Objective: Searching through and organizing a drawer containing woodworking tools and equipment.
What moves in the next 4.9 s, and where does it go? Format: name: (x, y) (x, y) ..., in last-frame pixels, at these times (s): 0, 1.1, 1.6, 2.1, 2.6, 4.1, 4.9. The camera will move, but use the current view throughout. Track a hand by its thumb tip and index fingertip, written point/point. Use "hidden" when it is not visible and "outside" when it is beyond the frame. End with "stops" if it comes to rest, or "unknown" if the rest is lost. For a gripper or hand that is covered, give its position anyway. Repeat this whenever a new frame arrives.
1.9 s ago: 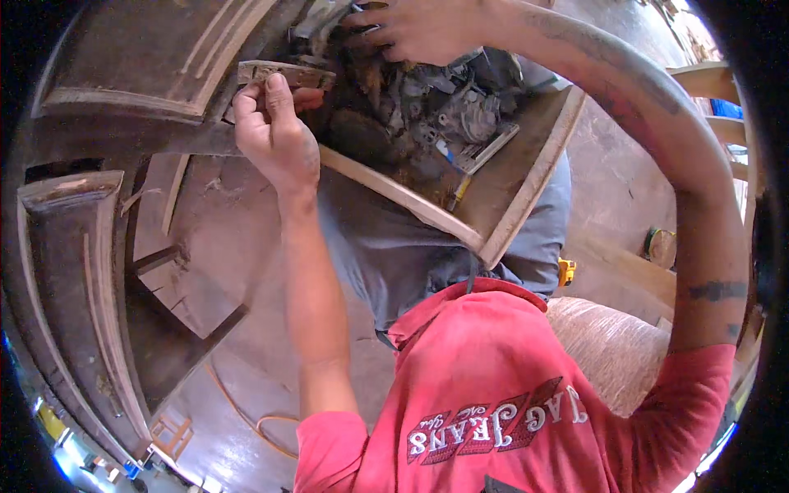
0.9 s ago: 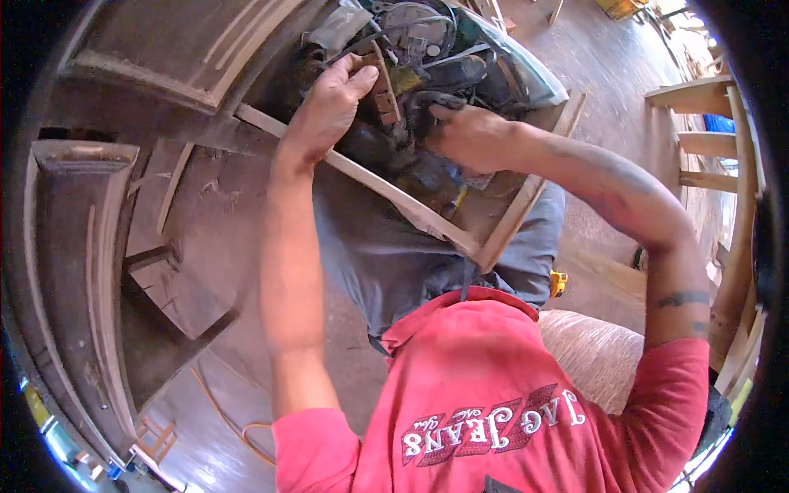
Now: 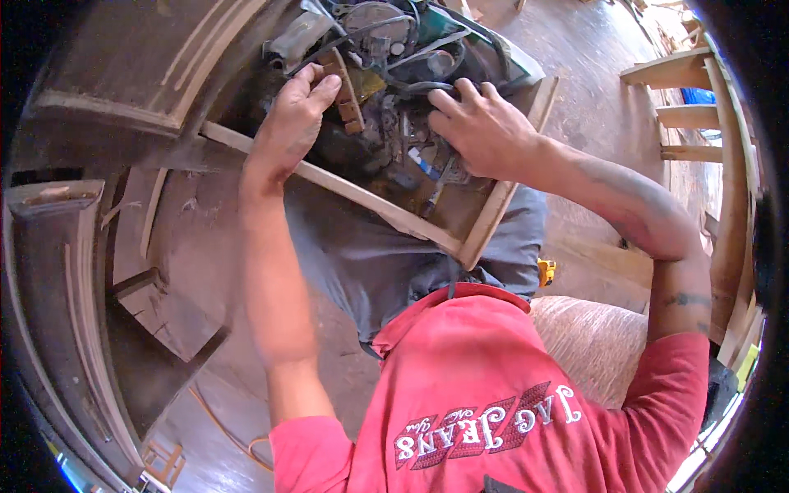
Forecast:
small flat brown notched plate: (343, 90) (334, 98) (313, 144) (421, 57) (357, 29) (340, 32) (345, 26)
DCA manual in plastic bag: (493, 47) (444, 19) (424, 17) (326, 64) (332, 74) (334, 72) (337, 66)
gray corded power tool with round base: (441, 105) (422, 148) stops
orange and black tool: hidden hidden hidden (500, 75) (483, 78) (473, 187) (473, 187)
left hand: (336, 70)/(344, 73) (330, 82)/(334, 85) (287, 115)/(303, 108) (405, 30)/(414, 36) (350, 10)/(361, 14) (335, 8)/(344, 9) (337, 7)/(347, 7)
right hand: (465, 146)/(441, 115) (478, 44)/(478, 35) (422, 76)/(421, 52) (253, 178)/(246, 141) (457, 105)/(474, 85) (444, 103)/(444, 96) (499, 52)/(497, 55)

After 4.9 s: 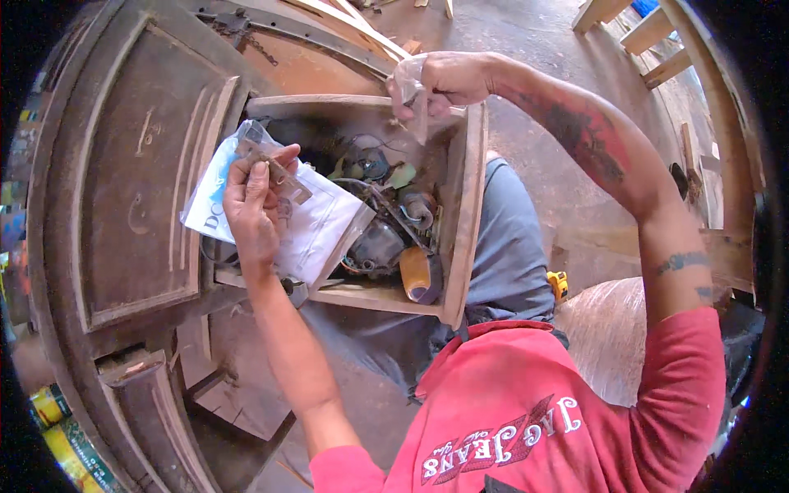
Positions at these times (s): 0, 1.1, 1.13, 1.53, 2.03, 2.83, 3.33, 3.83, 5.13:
small flat brown notched plate: (274, 170) (260, 186) (263, 178) (262, 174) (257, 175) (262, 173) (265, 171) (259, 179) (245, 181)
gray corded power tool with round base: (376, 246) (376, 246) (376, 246) (376, 246) (376, 246) (357, 266) (377, 256) stops
small clear plastic bag: (413, 96) hidden hidden hidden hidden hidden (409, 193) stops
left hand: (258, 159)/(267, 150) (249, 170)/(258, 162) (249, 166)/(259, 159) (245, 164)/(257, 153) (238, 170)/(249, 151) unknown
right hand: (418, 110)/(418, 114) (392, 231)/(390, 230) (404, 242)/(401, 236) (409, 253)/(406, 236) (362, 165)/(348, 154) (380, 305)/(385, 300) (383, 164)/(386, 157) (427, 226)/(425, 209) (408, 170)/(406, 171)

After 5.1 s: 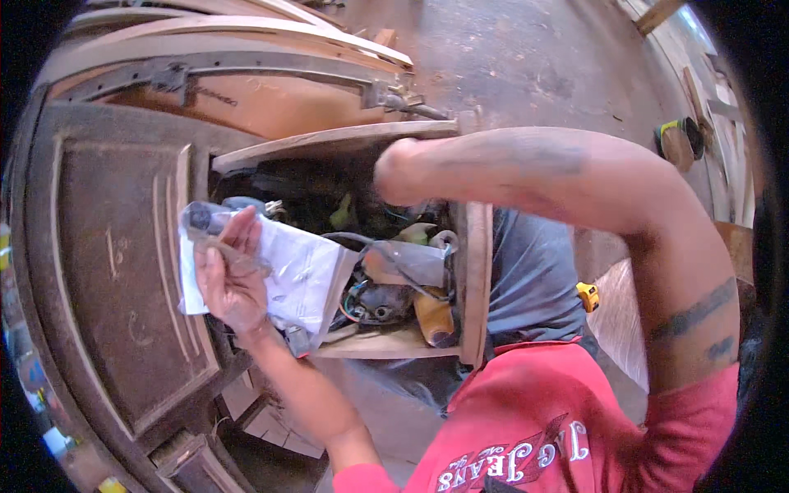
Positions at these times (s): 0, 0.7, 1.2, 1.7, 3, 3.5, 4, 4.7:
small flat brown notched plate: (231, 253) (236, 261) (312, 303) (245, 292) (238, 193) (245, 179) (247, 236) hidden
DCA manual in plastic bag: (271, 271) (242, 271) (235, 241) (226, 242) (231, 155) (246, 153) (237, 206) hidden
gray corded power tool with round base: (382, 299) (382, 299) (382, 299) (382, 299) (345, 301) (363, 247) (367, 230) (354, 232)
left hand: (207, 249)/(209, 213) (218, 265)/(223, 231) (295, 294)/(288, 290) (227, 286)/(233, 263) (219, 186)/(228, 172) (215, 177)/(192, 149) (202, 237)/(217, 208) (385, 273)/(377, 257)
right hand: (402, 188)/(401, 188) (325, 405)/(293, 346) (343, 392)/(333, 373) (345, 267)/(320, 241) (392, 299)/(383, 291) (387, 231)/(364, 220) (383, 214)/(367, 194) (382, 217)/(365, 199)

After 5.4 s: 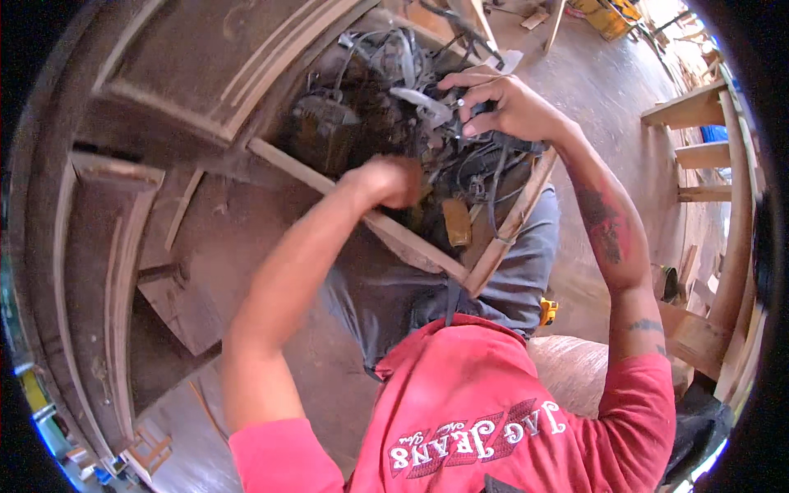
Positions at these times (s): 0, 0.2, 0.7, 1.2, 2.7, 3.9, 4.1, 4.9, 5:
gray corded power tool with round base: (475, 129) (466, 126) (474, 121) (477, 121) (453, 136) (472, 117) stops
dusty round-topped power tool: (394, 59) (394, 59) (394, 59) (394, 59) (394, 59) (419, 76) (415, 75) (402, 77) (402, 77)
left hand: (403, 190)/(399, 187) (402, 206)/(399, 199) (427, 214)/(426, 208) (409, 180)/(408, 177) (464, 192)/(458, 186) (450, 215)/(448, 215) (448, 214)/(444, 215) (437, 210)/(429, 204) (439, 210)/(432, 202)
right hand: (471, 130)/(472, 119) (463, 136)/(464, 123) (472, 130)/(473, 116) (471, 124)/(474, 113) (441, 138)/(419, 132) (438, 145)/(416, 127) (441, 145)/(424, 131) (417, 159)/(412, 159) (434, 153)/(436, 152)

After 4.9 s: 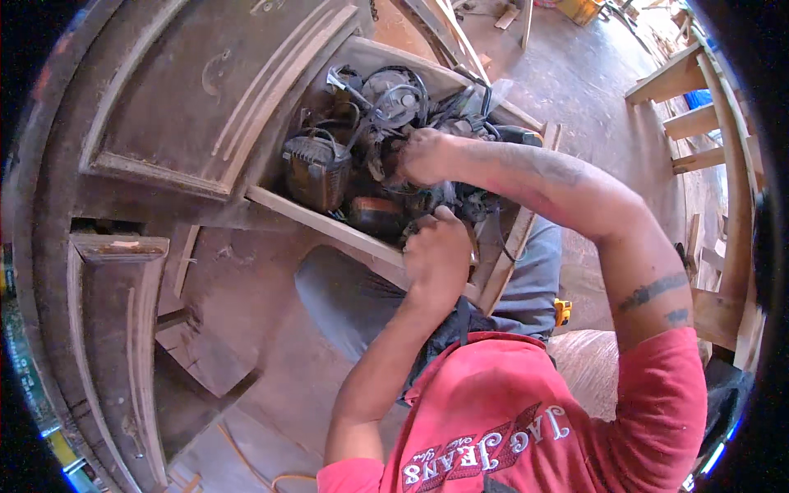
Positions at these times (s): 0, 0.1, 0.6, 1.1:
left hand: (445, 228)/(437, 223) (447, 227)/(439, 220) (455, 218)/(446, 214) (258, 229)/(271, 220)
right hand: (419, 178)/(414, 178) (436, 170)/(437, 168) (504, 119)/(471, 99) (503, 199)/(503, 149)

